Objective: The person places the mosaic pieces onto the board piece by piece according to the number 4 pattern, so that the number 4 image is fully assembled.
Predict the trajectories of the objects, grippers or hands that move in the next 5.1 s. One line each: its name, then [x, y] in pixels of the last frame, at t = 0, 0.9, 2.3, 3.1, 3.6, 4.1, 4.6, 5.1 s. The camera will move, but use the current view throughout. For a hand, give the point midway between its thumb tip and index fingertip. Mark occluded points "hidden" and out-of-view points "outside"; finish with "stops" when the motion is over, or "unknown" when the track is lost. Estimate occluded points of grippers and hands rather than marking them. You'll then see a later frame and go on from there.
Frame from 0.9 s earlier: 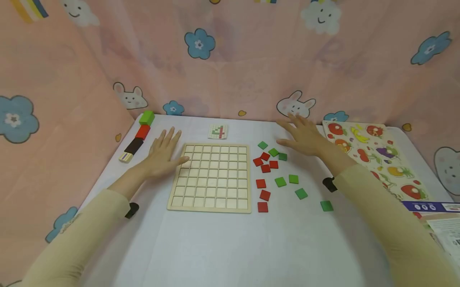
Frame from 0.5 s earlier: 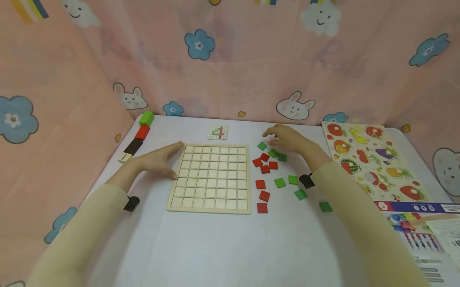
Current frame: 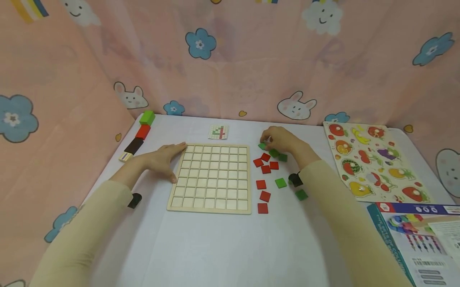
green mosaic tile: [263, 146] [224, 149] stops
green mosaic tile: [282, 158] [282, 158] [282, 157] [249, 139] [216, 154] stops
right hand: [264, 146] [225, 146] [283, 157] [250, 137] [217, 151] [215, 155] [261, 141] [274, 154]

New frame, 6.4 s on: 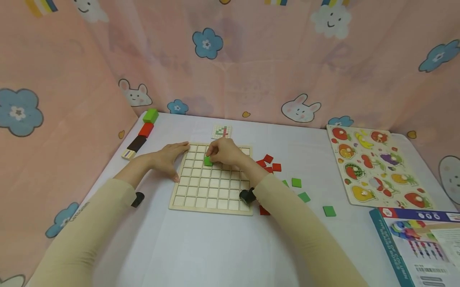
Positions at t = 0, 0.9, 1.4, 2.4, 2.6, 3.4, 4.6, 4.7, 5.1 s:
lime green mosaic tile: [296, 183] [296, 183] [296, 183] [280, 164] [254, 153] [196, 170] stops
right hand: [209, 159] [247, 150] [294, 176] [284, 164] [256, 154] [197, 169] [292, 180] [299, 188] [304, 198]

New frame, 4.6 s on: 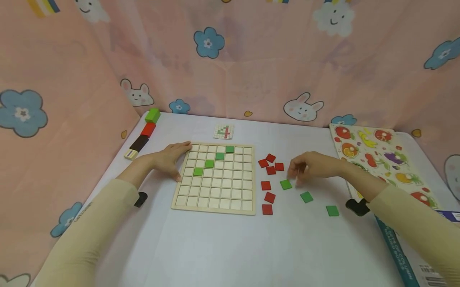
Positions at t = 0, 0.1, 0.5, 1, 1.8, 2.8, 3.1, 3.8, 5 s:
green mosaic tile: [306, 197] [306, 197] [306, 197] [298, 191] [207, 172] [196, 181] stops
lime green mosaic tile: [286, 184] [286, 184] [286, 184] [286, 184] [286, 184] [286, 184] [286, 184] [286, 184] [220, 170]
right hand: [294, 180] [302, 188] [307, 198] [301, 189] [208, 169] [204, 176] [238, 169] [285, 183] [223, 168]

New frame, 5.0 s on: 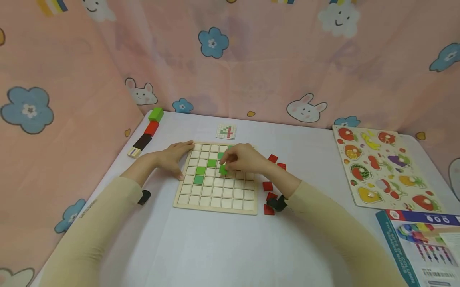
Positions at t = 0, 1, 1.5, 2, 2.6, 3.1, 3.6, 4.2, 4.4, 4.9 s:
lime green mosaic tile: [223, 170] [209, 181] stops
green mosaic tile: [335, 212] [335, 212] [335, 212] [335, 212] [326, 209] [306, 197] [248, 177] [219, 180] stops
right hand: [225, 167] [212, 175] [275, 172] [329, 197] [327, 209] [308, 196] [249, 174] [220, 177] [219, 180] [244, 155]

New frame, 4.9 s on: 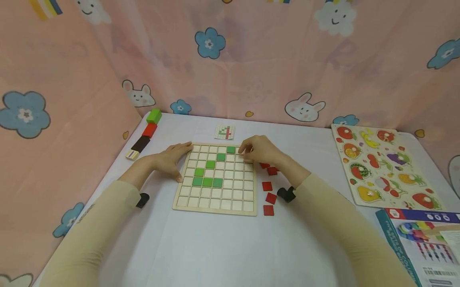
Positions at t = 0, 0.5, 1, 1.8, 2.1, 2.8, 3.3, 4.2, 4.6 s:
red mosaic tile: [272, 159] [272, 159] [272, 158] [234, 154] [231, 157] stops
red mosaic tile: [264, 165] [264, 165] [264, 165] [264, 165] [264, 165] [264, 165] [264, 165] [261, 155] [237, 157]
right hand: [242, 156] [273, 157] [274, 158] [236, 151] [231, 155] [256, 151] [265, 160] [263, 155] [239, 154]

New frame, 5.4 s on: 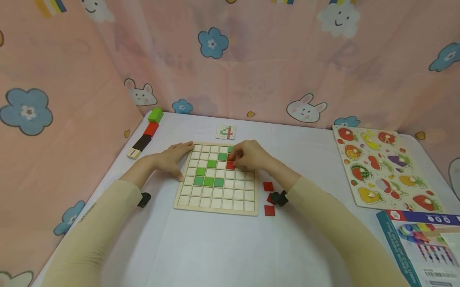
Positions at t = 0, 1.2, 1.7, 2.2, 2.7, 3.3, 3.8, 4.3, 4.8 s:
red mosaic tile: hidden [272, 170] [256, 162] [231, 170] [230, 174] stops
red mosaic tile: [282, 168] [282, 168] [282, 168] [282, 168] [282, 168] [282, 168] [280, 168] [276, 166] [248, 169]
right hand: [234, 162] [274, 171] [256, 158] [231, 169] [236, 168] [282, 163] [281, 169] [277, 167] [248, 167]

